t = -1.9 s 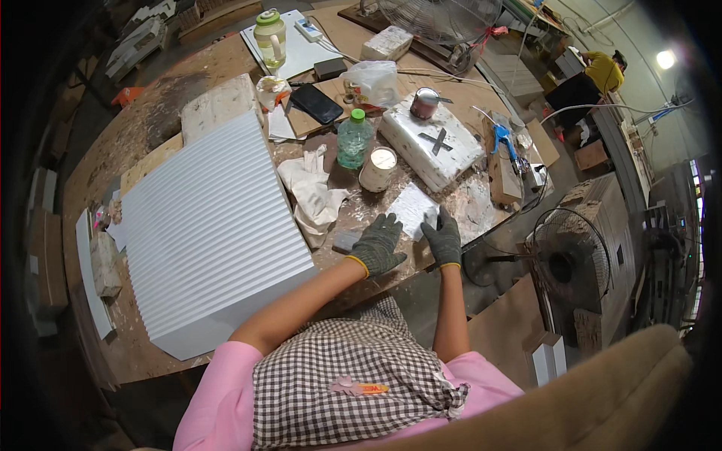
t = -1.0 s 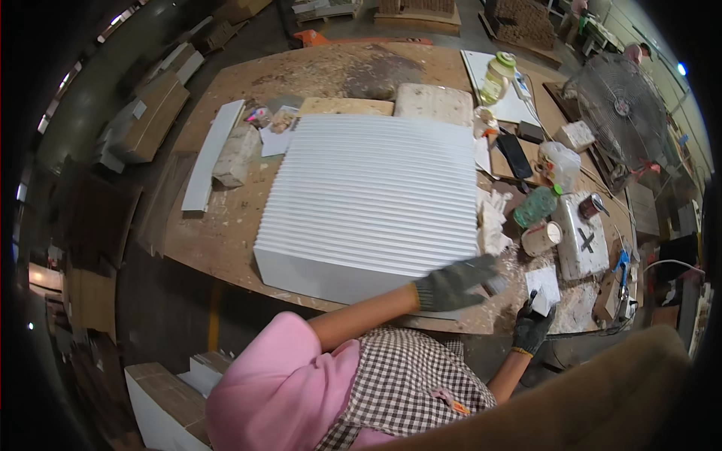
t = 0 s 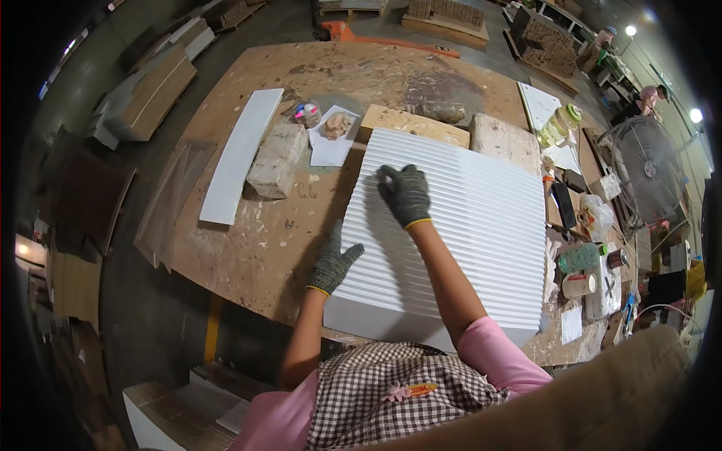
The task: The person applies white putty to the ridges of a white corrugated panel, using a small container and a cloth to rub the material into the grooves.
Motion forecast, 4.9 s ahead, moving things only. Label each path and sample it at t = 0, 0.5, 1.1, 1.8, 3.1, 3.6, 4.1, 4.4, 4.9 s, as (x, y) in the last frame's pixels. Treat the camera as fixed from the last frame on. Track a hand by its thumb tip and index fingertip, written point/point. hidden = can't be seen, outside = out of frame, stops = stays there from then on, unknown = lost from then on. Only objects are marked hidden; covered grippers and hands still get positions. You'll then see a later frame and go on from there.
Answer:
small putty-coated applicator pad: (385, 178) (370, 179) (480, 203) (527, 204) (529, 207) (536, 223) (437, 196) (499, 213) (545, 237)
right hand: (383, 183)/(384, 175) (372, 186)/(372, 179) (480, 205)/(480, 203) (518, 201)/(524, 201) (526, 208)/(529, 207) (530, 225)/(533, 221) (435, 199)/(439, 199) (495, 218)/(499, 212) (542, 238)/(546, 235)

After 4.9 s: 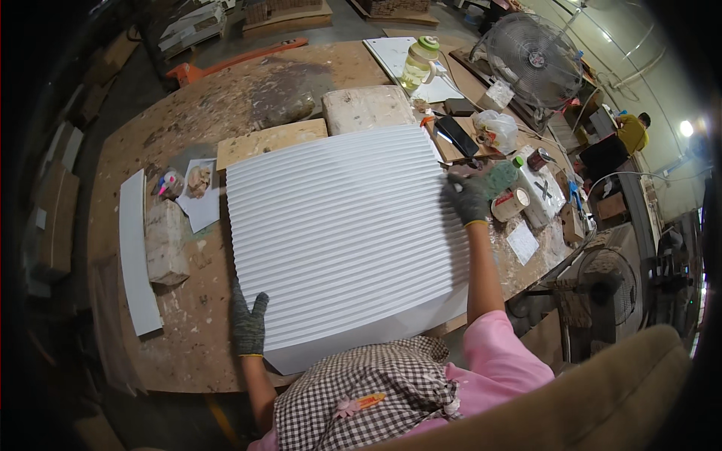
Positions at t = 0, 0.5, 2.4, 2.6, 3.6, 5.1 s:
small putty-coated applicator pad: (449, 182) (377, 147) (299, 183) (420, 160) (442, 176) (265, 210)
right hand: (446, 185)/(449, 179) (379, 152)/(377, 148) (303, 192)/(305, 187) (411, 163)/(415, 160) (430, 180)/(433, 174) (274, 217)/(266, 212)

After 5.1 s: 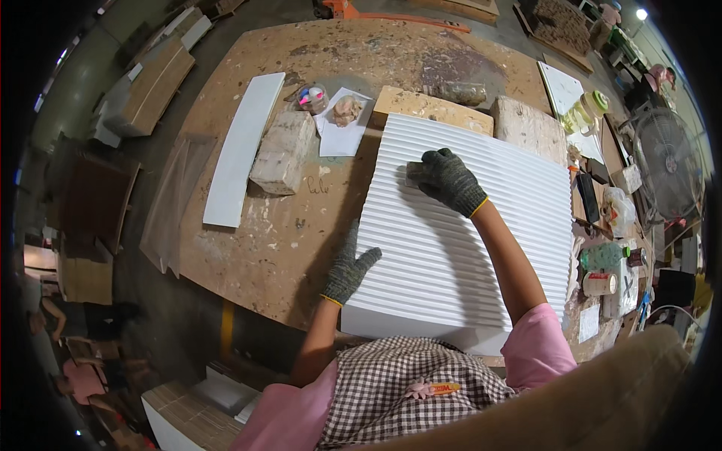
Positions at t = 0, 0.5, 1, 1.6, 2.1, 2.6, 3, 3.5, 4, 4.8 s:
small putty-coated applicator pad: (415, 173) (414, 160) (364, 182) (485, 230) (496, 250) (501, 239) (352, 225) (470, 254) (521, 267) (457, 243)
left hand: (381, 251)/(358, 222) (380, 252)/(357, 222) (367, 250)/(346, 225) (369, 246)/(349, 219) (366, 242)/(348, 216) (371, 280)/(350, 251) (371, 277)/(348, 251) (376, 275)/(358, 247) (370, 273)/(353, 246) (369, 270)/(352, 245)
right hand: (421, 183)/(415, 175) (420, 171)/(412, 165) (377, 197)/(378, 187) (499, 237)/(504, 228) (513, 258)/(515, 246) (499, 247)/(507, 233) (363, 238)/(363, 227) (470, 260)/(471, 251) (517, 272)/(518, 262) (463, 251)/(462, 244)

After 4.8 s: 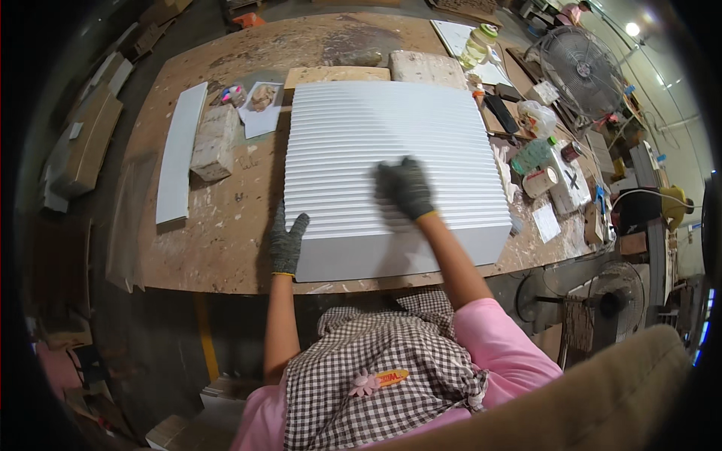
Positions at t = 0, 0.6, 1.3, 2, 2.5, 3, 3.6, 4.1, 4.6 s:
small putty-coated applicator pad: (384, 170) (459, 185) (508, 210) (531, 203) (503, 190) (526, 186) (549, 230) (545, 222) (545, 222)
white putty jar with red label: (539, 182) (539, 182) (539, 182) (539, 184) (561, 180) (533, 201) stops
round white jar lid: (552, 176) (552, 176) (552, 176) (563, 181) (572, 184) (554, 181) (554, 181) (553, 181) (566, 179)
left hand: (309, 214)/(291, 198) (297, 216)/(278, 202) (504, 231)/(493, 198) (530, 207)/(518, 188) (505, 205)/(489, 170) (512, 200)/(527, 173) (544, 215)/(556, 192) (528, 191)/(533, 165) (545, 195)/(544, 172)
right hand: (390, 176)/(388, 170) (446, 188)/(447, 188) (517, 214)/(504, 198) (538, 186)/(546, 171) (563, 188)/(574, 171) (536, 207)/(540, 186) (542, 238)/(551, 222) (534, 186)/(543, 173) (562, 190)/(562, 179)

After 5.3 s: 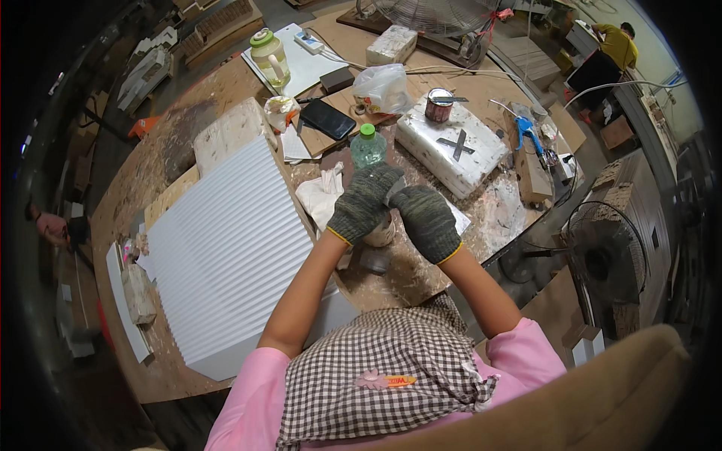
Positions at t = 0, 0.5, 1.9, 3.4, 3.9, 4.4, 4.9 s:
round white jar lid: (394, 192) (416, 185) (423, 185) (421, 185) (415, 189) (416, 185) (408, 187)
thin metal putty blade: (407, 199) (421, 200) (421, 196) hidden hidden (425, 197) (469, 235)
left hand: (386, 201)/(399, 173) (407, 197)/(422, 169) (410, 185)/(431, 174) (419, 200)/(428, 169) (416, 194)/(431, 178) (409, 191)/(425, 173) (422, 224)/(440, 208)
right hand: (403, 208)/(394, 199) (430, 204)/(431, 200) (428, 200)/(429, 196) (438, 203)/(436, 191) (427, 201)/(421, 193) (435, 205)/(437, 201) (477, 243)/(478, 236)

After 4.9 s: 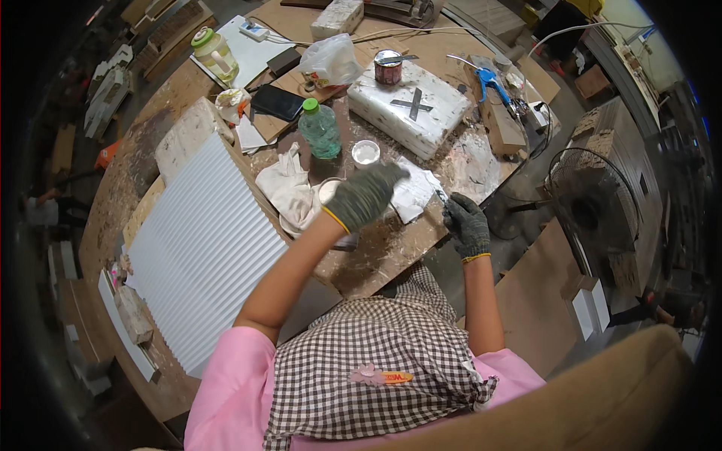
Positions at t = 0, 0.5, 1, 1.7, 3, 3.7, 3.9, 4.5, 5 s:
small putty-coated applicator pad: (407, 203) (406, 202) (394, 206) (378, 212) (367, 211) (333, 226) (296, 233) (291, 231) (286, 236)
round white jar lid: (365, 153) (365, 153) (365, 153) (365, 153) (365, 153) (365, 153) (365, 153) (357, 163) (348, 173)
thin metal putty blade: (441, 196) (449, 198) (427, 209) (405, 216) (397, 198) (406, 142) (404, 106) hidden hidden
left hand: (386, 192)/(403, 172) (408, 218)/(406, 190) (396, 219)/(381, 183) (385, 226)/(364, 187) (370, 228)/(350, 186) (345, 240)/(315, 200) (313, 245)/(279, 218) (305, 241)/(266, 217) (299, 244)/(262, 222)
right hand: (450, 204)/(450, 196) (452, 221)/(451, 210) (437, 222)/(434, 214) (421, 217)/(417, 212) (413, 204)/(411, 198) (427, 149)/(424, 143) (410, 133)/(406, 126) (343, 179)/(337, 163) (347, 184)/(337, 155)

